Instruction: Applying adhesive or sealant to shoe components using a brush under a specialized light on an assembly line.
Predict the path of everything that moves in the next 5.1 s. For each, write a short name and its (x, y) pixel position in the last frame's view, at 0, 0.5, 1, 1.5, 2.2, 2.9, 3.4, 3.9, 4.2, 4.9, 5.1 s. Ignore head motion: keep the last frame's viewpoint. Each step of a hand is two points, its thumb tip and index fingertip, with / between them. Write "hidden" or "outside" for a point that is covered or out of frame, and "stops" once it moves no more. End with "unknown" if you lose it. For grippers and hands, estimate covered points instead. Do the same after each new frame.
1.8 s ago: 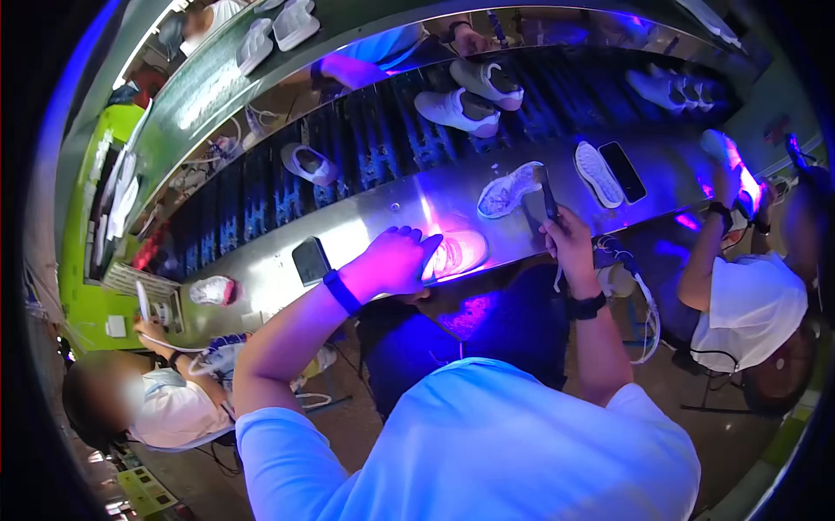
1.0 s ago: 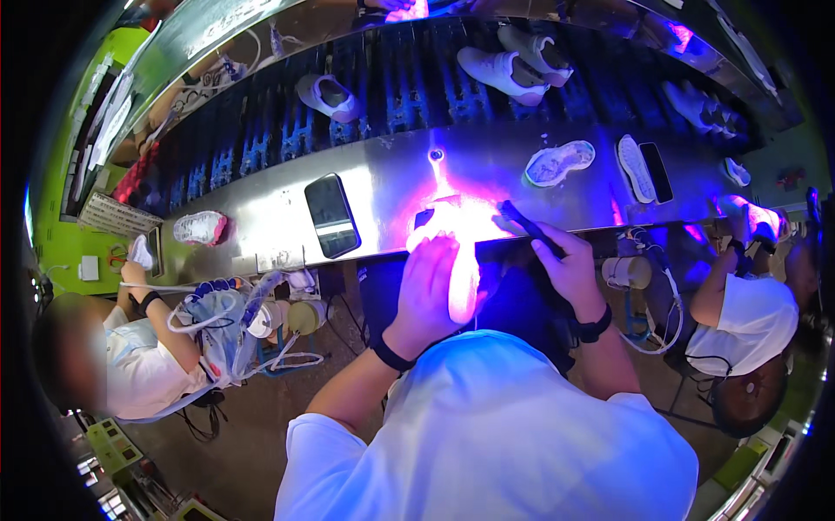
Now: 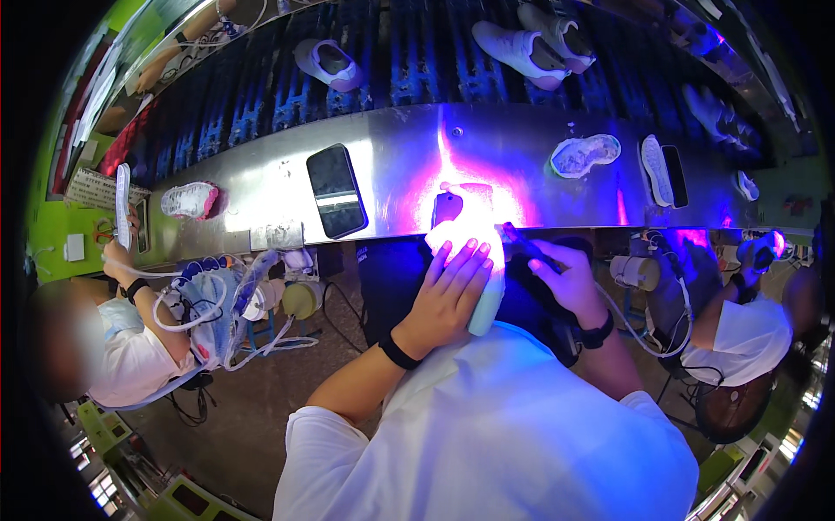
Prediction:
black-handled adhesive brush: (528, 249) (541, 253) (601, 276) (625, 273) (641, 256) (624, 213) (668, 221) (678, 206) (665, 218) (644, 259) (640, 219)
white knit shoe upper on a last: (472, 254) (490, 249) (553, 247) (576, 231) (588, 210) (573, 186) (609, 233) (622, 247) (609, 244) stops
left hand: (483, 300)/(488, 262) (498, 297)/(509, 254) (566, 287)/(576, 240) (594, 263)/(590, 205) (607, 232)/(596, 172) (553, 221)/(570, 150) (611, 288)/(601, 197) (633, 305)/(612, 213) (623, 290)/(596, 219) (627, 249)/(604, 218) (622, 253)/(597, 218)
right hand: (533, 263)/(531, 242) (548, 272)/(544, 250) (602, 292)/(599, 268) (622, 290)/(621, 267) (636, 274)/(644, 249) (624, 231)/(622, 210) (670, 243)/(672, 212) (677, 234)/(679, 202) (669, 240)/(671, 213) (649, 278)/(646, 254) (648, 238)/(650, 212)

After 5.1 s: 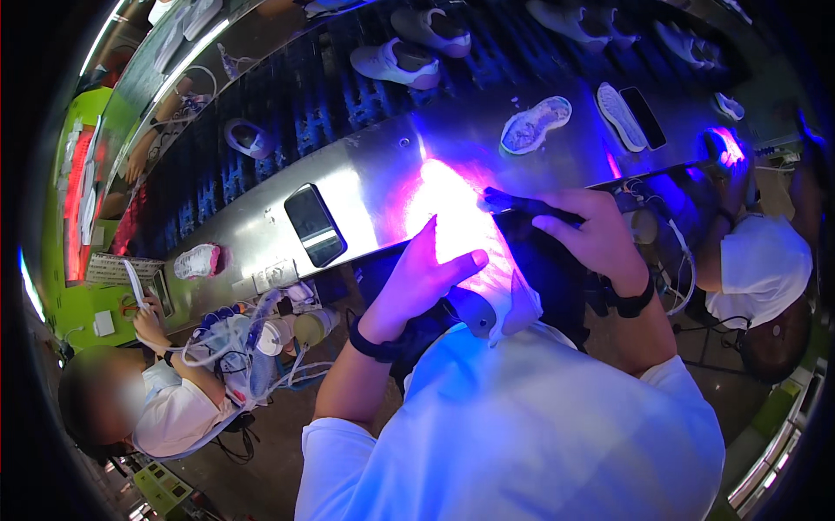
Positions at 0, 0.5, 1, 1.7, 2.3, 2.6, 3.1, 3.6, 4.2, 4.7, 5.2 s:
black-handled adhesive brush: (523, 206) (565, 273) (587, 264) (564, 248) (527, 240) (544, 251) (576, 230) (604, 192) (601, 149) (614, 140) (608, 139)
white knit shoe upper on a last: (472, 250) (466, 248) (479, 237) (488, 249) (482, 248) (487, 250) (484, 193) (328, 126) (276, 126) stops
white knit shoe upper on a last: (395, 64) (395, 64) (395, 64) (395, 64) (395, 64) (395, 64) (395, 64) (395, 64) (356, 75) (326, 92) (326, 92)
white knit shoe upper on a last: (432, 31) (432, 31) (432, 31) (432, 31) (432, 31) (432, 31) (432, 31) (432, 31) (432, 31) (467, 7) (509, 18)
left hand: (484, 255)/(471, 220) (473, 246)/(464, 216) (493, 229)/(473, 200) (438, 249)/(477, 252) (430, 254)/(489, 268) (448, 262)/(517, 306) (428, 211)/(448, 193) (304, 102)/(293, 107) (384, 58)/(346, 55) (425, 15)/(389, 10) (446, 48)/(440, 45)
right hand: (538, 224)/(536, 194) (575, 290)/(568, 266) (598, 281)/(593, 255) (586, 272)/(581, 239) (550, 254)/(533, 222) (551, 266)/(537, 232) (576, 244)/(574, 220) (596, 217)/(595, 199) (593, 166)/(592, 155) (612, 159)/(612, 143) (605, 159)/(606, 144)

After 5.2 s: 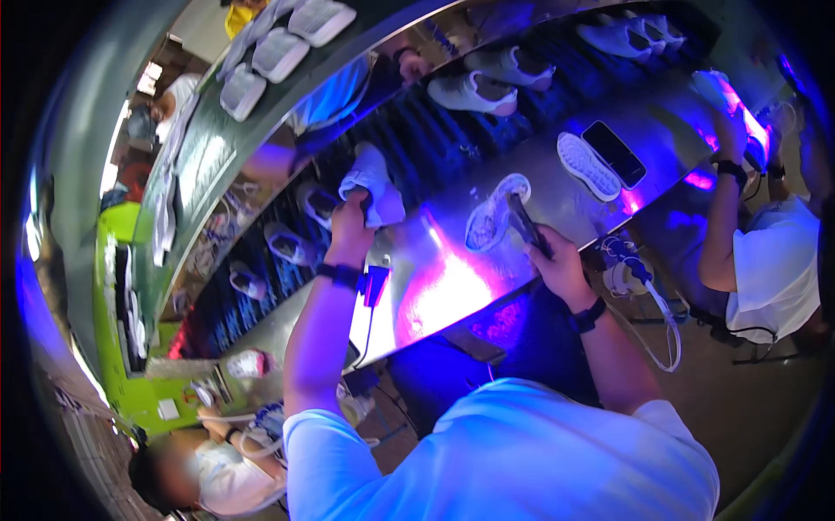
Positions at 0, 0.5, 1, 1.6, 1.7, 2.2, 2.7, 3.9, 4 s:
black-handled adhesive brush: (527, 227) (509, 294) (469, 352) (411, 342) (411, 348) (432, 376) (452, 380) (477, 367) (477, 364)
white knit shoe upper on a last: (373, 184) (427, 331) (388, 354) (410, 376) (410, 376) (412, 378) (417, 372) (430, 344) (429, 342)
left hand: (366, 196)/(365, 189) (409, 363)/(404, 329) (393, 384)/(359, 361) (410, 415)/(389, 396) (408, 416)/(390, 396) (408, 416)/(393, 396) (418, 412)/(401, 387) (439, 364)/(395, 338) (438, 362)/(394, 336)
right hand: (527, 249)/(526, 232) (506, 310)/(506, 285) (469, 366)/(463, 339) (420, 351)/(414, 332) (419, 356)/(412, 339) (435, 385)/(426, 368) (456, 392)/(445, 372) (478, 386)/(471, 361) (478, 384)/(472, 360)

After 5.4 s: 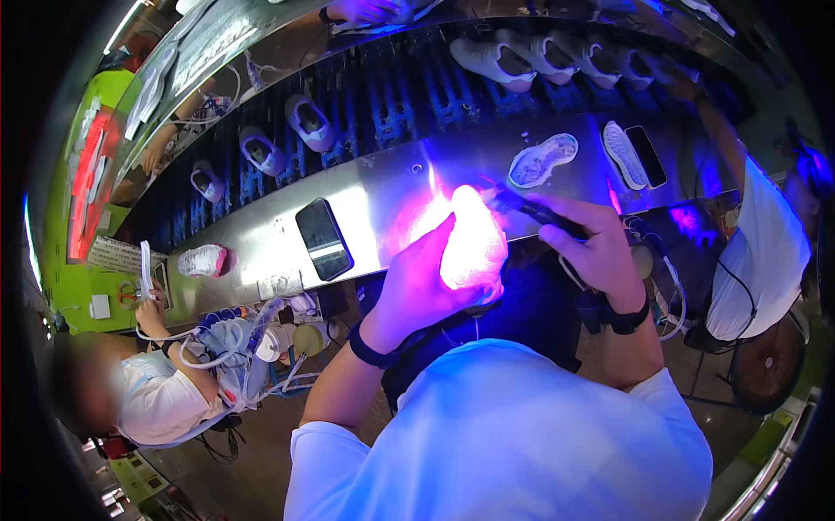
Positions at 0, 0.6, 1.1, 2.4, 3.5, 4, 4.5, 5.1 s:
black-handled adhesive brush: (532, 210) (550, 231) (536, 254) (574, 280) (521, 253) (565, 221) (579, 213) (596, 222)
white knit shoe upper on a last: (472, 244) (484, 255) (478, 257) (474, 259) (460, 262) (502, 258) (502, 234) (342, 121)
left hand: (486, 291)/(456, 215) (499, 296)/(484, 235) (475, 251)/(469, 223) (459, 252)/(463, 235) (429, 265)/(485, 281) (496, 280)/(508, 235) (534, 282)/(507, 201) (336, 93)/(324, 99)
right hand: (544, 231)/(534, 193) (559, 250)/(550, 216) (545, 268)/(535, 238) (586, 302)/(575, 273) (528, 267)/(514, 236) (566, 239)/(563, 206) (585, 236)/(584, 204) (587, 247)/(588, 227)

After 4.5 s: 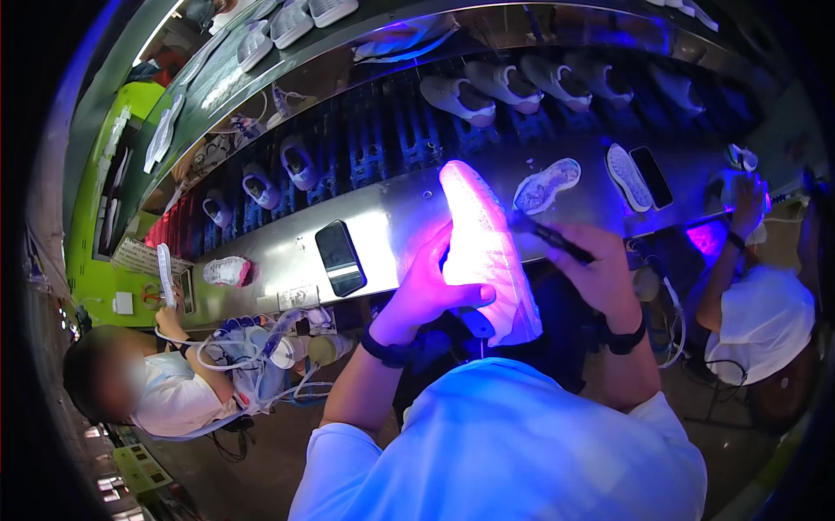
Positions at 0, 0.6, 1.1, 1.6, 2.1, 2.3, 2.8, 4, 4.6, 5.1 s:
black-handled adhesive brush: (548, 236) (578, 245) (568, 194) (571, 191) (582, 186) (569, 180) (573, 183) (513, 271) (445, 263) (455, 297)
white knit shoe upper on a last: (487, 255) (360, 150) (311, 156) stops
white knit shoe upper on a last: (458, 99) (458, 99) (458, 99) (450, 108) (391, 134) (352, 138) stops
white knit shoe upper on a last: (505, 86) (505, 86) (505, 86) (505, 86) (505, 86) (505, 86) (489, 91) (404, 276) (410, 300) (408, 303)
left hand: (495, 292)/(482, 225) (355, 126)/(346, 130) (392, 94)/(380, 83) (446, 80)/(433, 86) (410, 95)/(391, 81) (479, 78)/(456, 61) (486, 89)/(485, 89) (421, 287)/(390, 246) (419, 335)/(407, 303) (412, 336)/(408, 303)
right hand: (554, 256)/(552, 228) (569, 268)/(572, 250) (559, 211)/(561, 196) (563, 208)/(564, 196) (574, 202)/(575, 189) (561, 196)/(563, 182) (565, 199)/(568, 185) (513, 287)/(515, 258) (451, 275)/(448, 254) (457, 311)/(453, 290)

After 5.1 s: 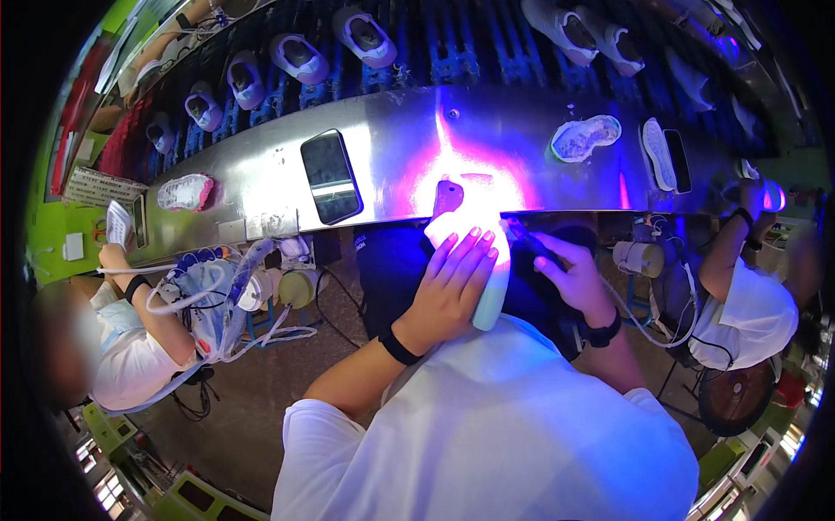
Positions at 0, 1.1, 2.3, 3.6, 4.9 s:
black-handled adhesive brush: (534, 244) (615, 274) (649, 227) (668, 208) (648, 256)
white knit shoe upper on a last: (475, 247) (565, 227) (591, 190) (609, 229) (605, 228)
left hand: (484, 293)/(492, 250) (577, 255)/(582, 197) (609, 214)/(594, 146) (607, 290)/(601, 195) (613, 231)/(589, 196)
right hand: (536, 262)/(530, 234) (613, 295)/(606, 264) (652, 255)/(655, 220) (667, 233)/(668, 193) (653, 279)/(646, 248)

